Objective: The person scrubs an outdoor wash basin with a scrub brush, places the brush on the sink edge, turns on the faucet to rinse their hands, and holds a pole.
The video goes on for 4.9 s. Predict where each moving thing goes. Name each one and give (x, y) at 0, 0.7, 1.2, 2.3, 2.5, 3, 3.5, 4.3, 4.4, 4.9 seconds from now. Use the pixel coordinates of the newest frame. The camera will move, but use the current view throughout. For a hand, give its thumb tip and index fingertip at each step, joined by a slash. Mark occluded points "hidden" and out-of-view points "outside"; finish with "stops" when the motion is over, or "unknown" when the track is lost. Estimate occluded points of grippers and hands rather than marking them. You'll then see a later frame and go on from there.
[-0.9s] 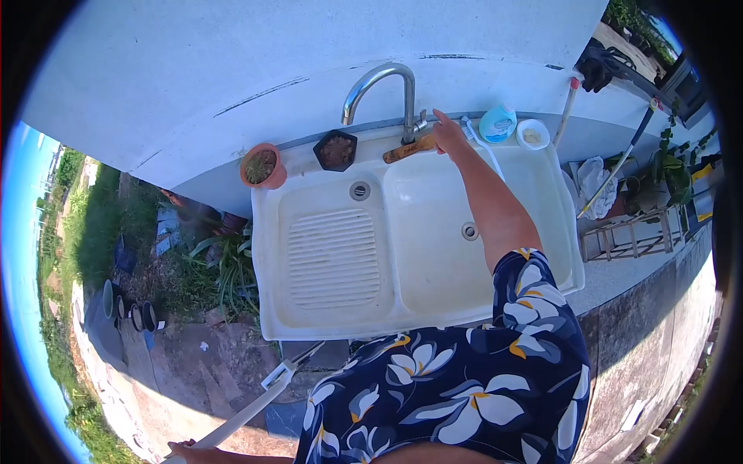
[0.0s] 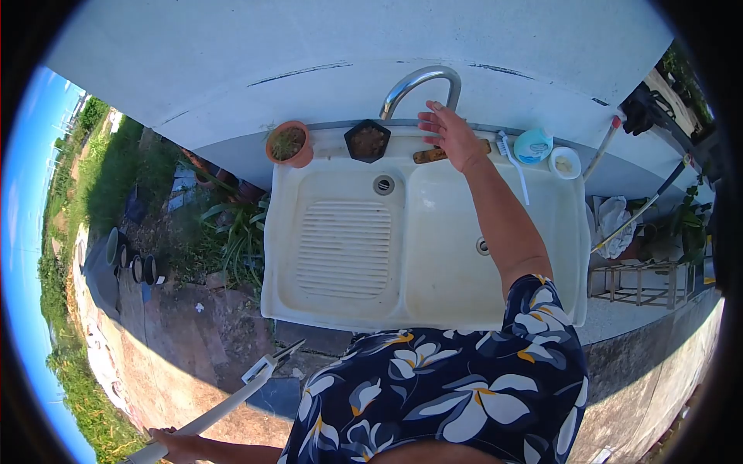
long white and metal pole: (209, 419) (200, 394) (207, 387) (209, 393) (208, 391) (146, 424) (147, 428) (144, 434) (142, 434) (229, 391)
chrome gooseneck faucet: (432, 72) (468, 85) (465, 87) (465, 87) (465, 87) (465, 87) (465, 87) (467, 82) (467, 83) (457, 97)
left hand: (149, 428)/(156, 430) (139, 399)/(146, 402) (137, 403)/(143, 409) (136, 406)/(143, 412) (136, 399)/(142, 406) (137, 408)/(143, 408) (140, 410)/(147, 412) (137, 415)/(143, 418) (136, 414)/(143, 417) (134, 397)/(136, 402)
right hand: (436, 104)/(430, 106) (475, 116)/(465, 115) (471, 140)/(459, 143) (464, 166)/(448, 171) (460, 156)/(451, 162) (469, 146)/(471, 165) (472, 151)/(463, 164) (456, 116)/(450, 127) (456, 118)/(450, 127) (465, 119)/(456, 126)

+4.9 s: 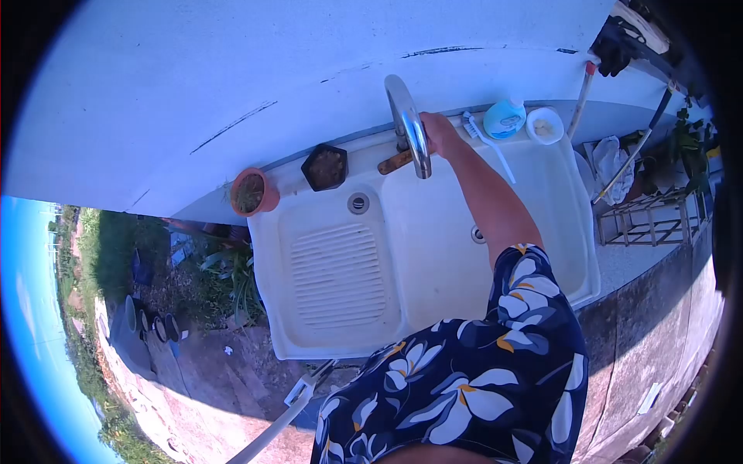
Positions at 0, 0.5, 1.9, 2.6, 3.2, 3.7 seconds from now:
long white and metal pole: (265, 437) (255, 445) outside outside outside outside
left hand: (185, 463)/outside outside outside outside (205, 463)/(208, 463) outside
right hand: (419, 115)/(411, 126) (443, 123)/(431, 133) outside unknown

